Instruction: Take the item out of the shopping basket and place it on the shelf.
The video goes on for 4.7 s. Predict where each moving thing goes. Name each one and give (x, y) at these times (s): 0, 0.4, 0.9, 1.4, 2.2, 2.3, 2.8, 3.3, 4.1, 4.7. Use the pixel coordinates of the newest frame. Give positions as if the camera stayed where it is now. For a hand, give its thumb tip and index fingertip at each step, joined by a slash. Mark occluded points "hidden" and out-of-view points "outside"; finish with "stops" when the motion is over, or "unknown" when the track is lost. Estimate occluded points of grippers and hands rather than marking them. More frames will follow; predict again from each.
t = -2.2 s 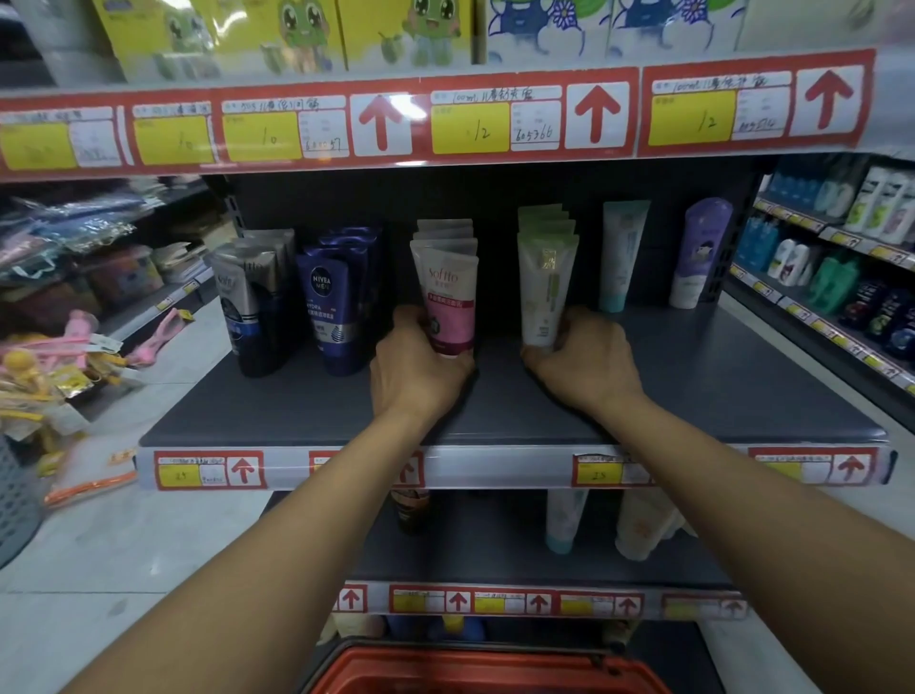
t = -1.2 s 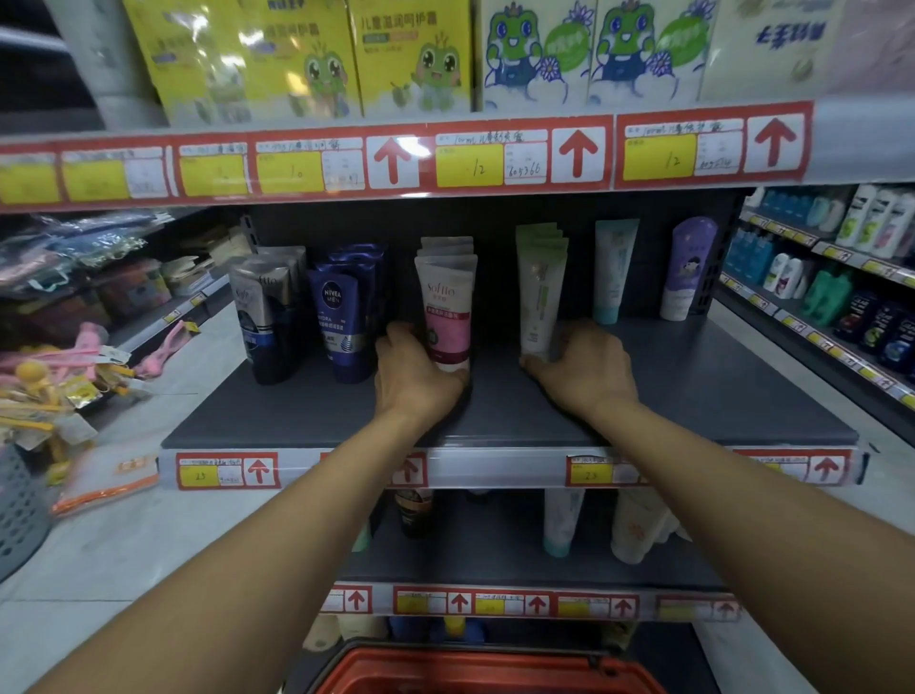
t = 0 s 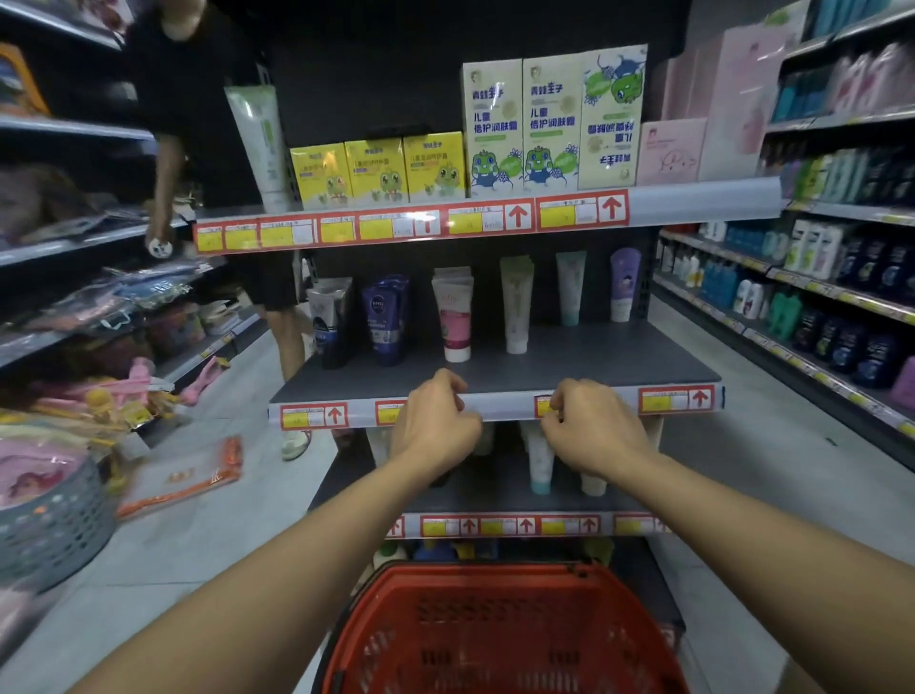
white tube with teal cap: hidden outside outside outside outside outside (450, 687) (486, 616) (572, 492) (614, 335)
blue cartoon tube: hidden outside outside outside outside outside (568, 687) (583, 615) (657, 472) (674, 329)
left hand: (470, 413)/(465, 386) (478, 505)/(477, 485) (476, 604)/(477, 592) outside outside outside outside (503, 660)/(475, 632) (590, 527)/(545, 494) (627, 367)/(590, 342)
right hand: (546, 411)/(555, 410) (553, 507)/(561, 503) (550, 612)/(562, 624) outside outside outside outside (574, 655)/(597, 625) (640, 516)/(670, 487) (647, 361)/(685, 329)

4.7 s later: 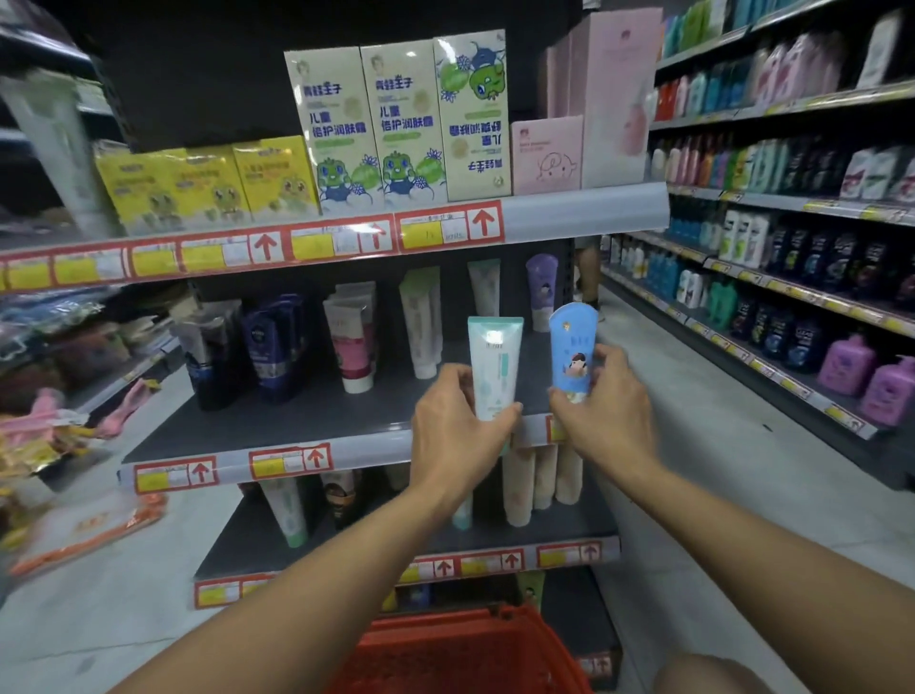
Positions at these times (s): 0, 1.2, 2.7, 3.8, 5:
white tube with teal cap: (495, 371) (493, 316) (488, 299) stops
blue cartoon tube: (573, 352) (553, 310) (544, 296) stops
left hand: (518, 403)/(478, 375) (511, 350)/(476, 335) (509, 371)/(484, 343) (355, 553)/(356, 523) outside
right hand: (547, 390)/(586, 352) (540, 348)/(563, 335) (528, 359)/(549, 342) (398, 551)/(415, 543) outside

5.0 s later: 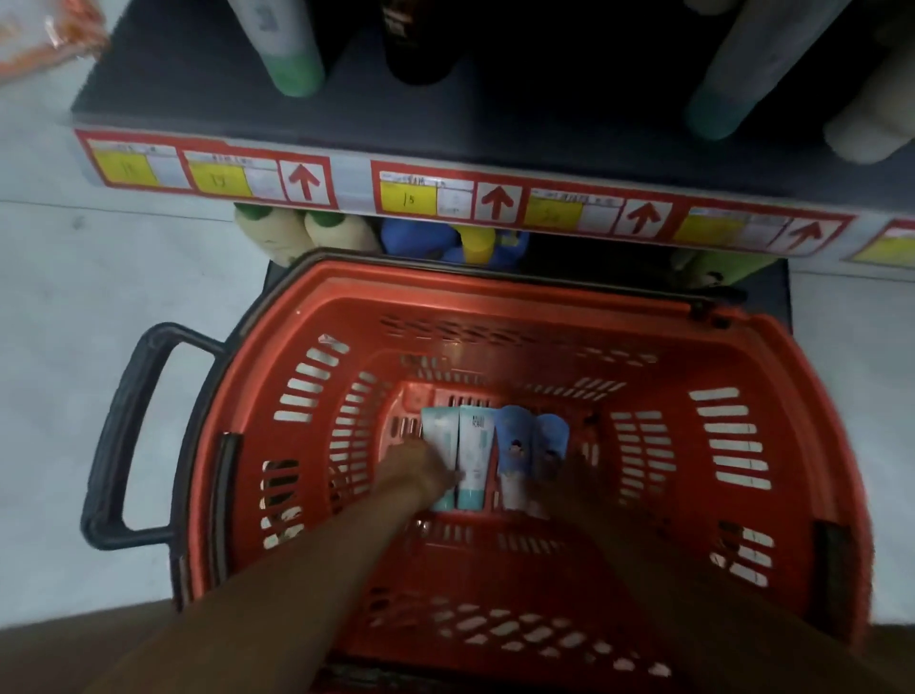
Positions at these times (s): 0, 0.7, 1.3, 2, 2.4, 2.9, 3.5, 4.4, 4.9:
white tube with teal cap: (440, 446) (435, 444) (478, 427) hidden hidden hidden hidden hidden hidden
blue cartoon tube: (550, 451) (548, 446) (602, 445) hidden hidden hidden hidden hidden hidden
left hand: (466, 468)/(429, 465) (453, 478)/(433, 465) (500, 471)/(462, 443) outside/(881, 473) unknown
right hand: (533, 475)/(554, 456) (530, 484)/(559, 461) (572, 486)/(598, 487) outside unknown

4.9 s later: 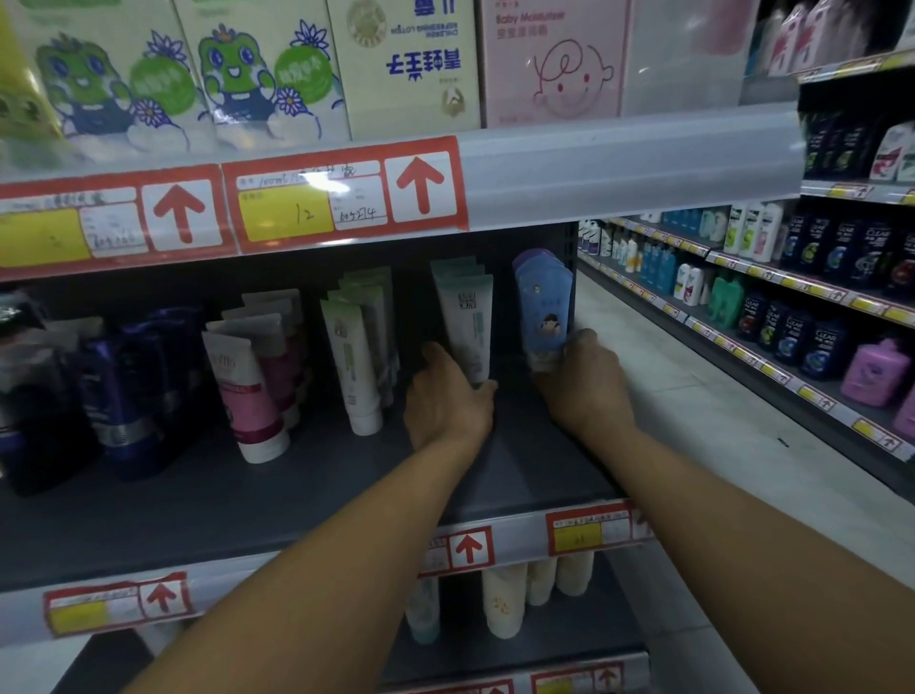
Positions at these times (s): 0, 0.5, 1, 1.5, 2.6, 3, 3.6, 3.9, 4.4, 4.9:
left hand: (494, 380)/(442, 356) (496, 377)/(439, 356) (502, 412)/(441, 369) (469, 447)/(433, 383) outside outside outside outside outside outside
right hand: (534, 372)/(568, 350) (534, 373)/(570, 352) (533, 394)/(574, 362) (530, 423)/(557, 382) outside outside outside outside outside outside

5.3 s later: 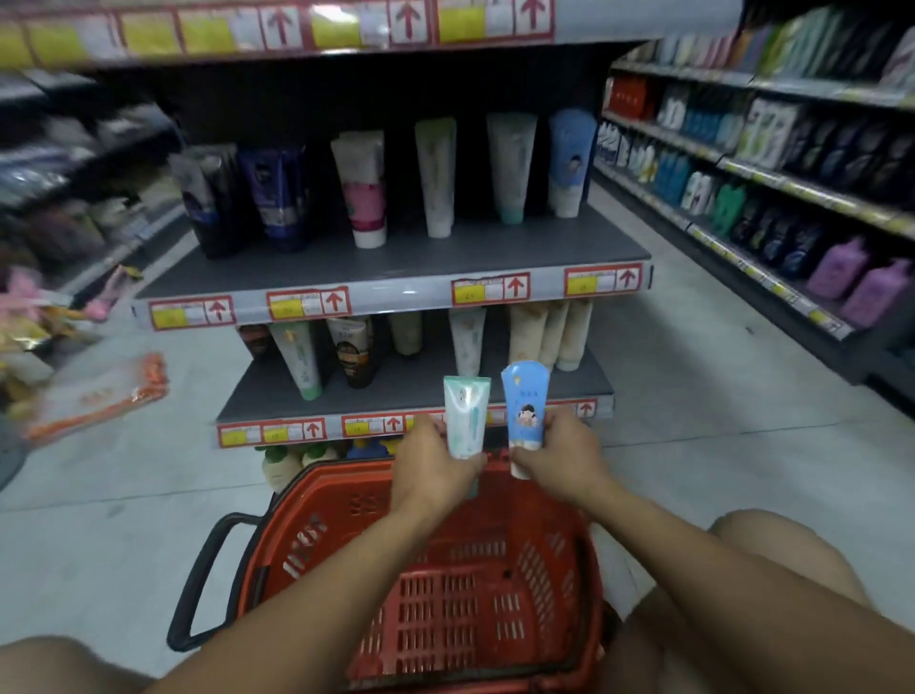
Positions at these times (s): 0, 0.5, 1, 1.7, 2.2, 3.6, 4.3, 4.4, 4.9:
white tube with teal cap: (466, 421) (520, 271) (531, 170) (520, 174) stops
blue cartoon tube: (525, 411) (586, 242) (606, 179) (579, 177) stops
left hand: (485, 458)/(448, 437) (541, 315)/(497, 293) (549, 210)/(511, 189) (534, 210)/(502, 187) (530, 205)/(501, 187) (311, 238)/(292, 213) (210, 234)/(167, 212) (224, 235)/(169, 208) (233, 239)/(195, 232)
right hand: (510, 452)/(536, 434) (563, 295)/(599, 270) (583, 220)/(619, 196) (560, 216)/(592, 202) (554, 222)/(588, 204) (395, 221)/(408, 203) (275, 252)/(308, 232) (264, 253)/(306, 228) (274, 248)/(307, 226)

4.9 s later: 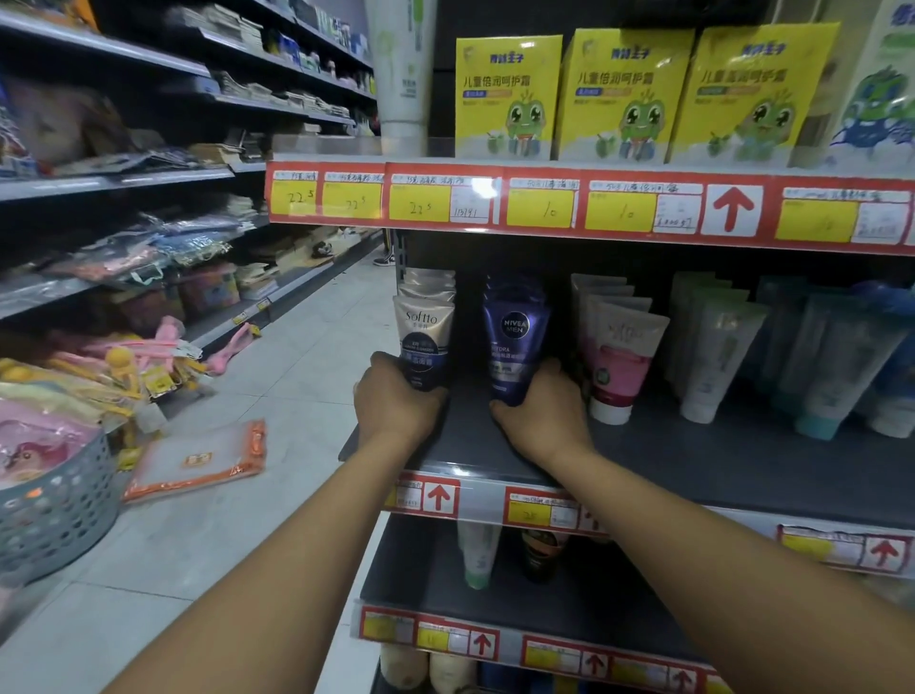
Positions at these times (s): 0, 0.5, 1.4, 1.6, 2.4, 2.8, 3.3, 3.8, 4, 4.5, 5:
pink and white Softto tube: (620, 363) (620, 363) (620, 363) (620, 363) (613, 354) (617, 358) (617, 358) (614, 357) (614, 357) (644, 356) (644, 356)
white tube with light green top: (719, 362) (719, 362) (719, 362) (719, 362) (718, 352) (720, 358) (720, 358) (717, 357) (716, 356) (749, 357) (749, 357)
left hand: (447, 386)/(404, 369) (448, 383)/(398, 367) (502, 391)/(491, 361) (559, 401)/(553, 371) (631, 403)/(594, 383) (644, 408)/(596, 387) (641, 407)/(594, 387) (639, 408)/(590, 388) (641, 408)/(588, 387) (653, 399)/(638, 370) (848, 427)/(855, 399)
right hand: (491, 403)/(528, 378) (494, 400)/(527, 374) (628, 385)/(642, 376) (702, 392)/(710, 375) (684, 409)/(729, 392) (697, 409)/(728, 393) (701, 412)/(730, 394) (701, 412)/(729, 393) (702, 411)/(729, 391) (773, 395)/(792, 372) outside

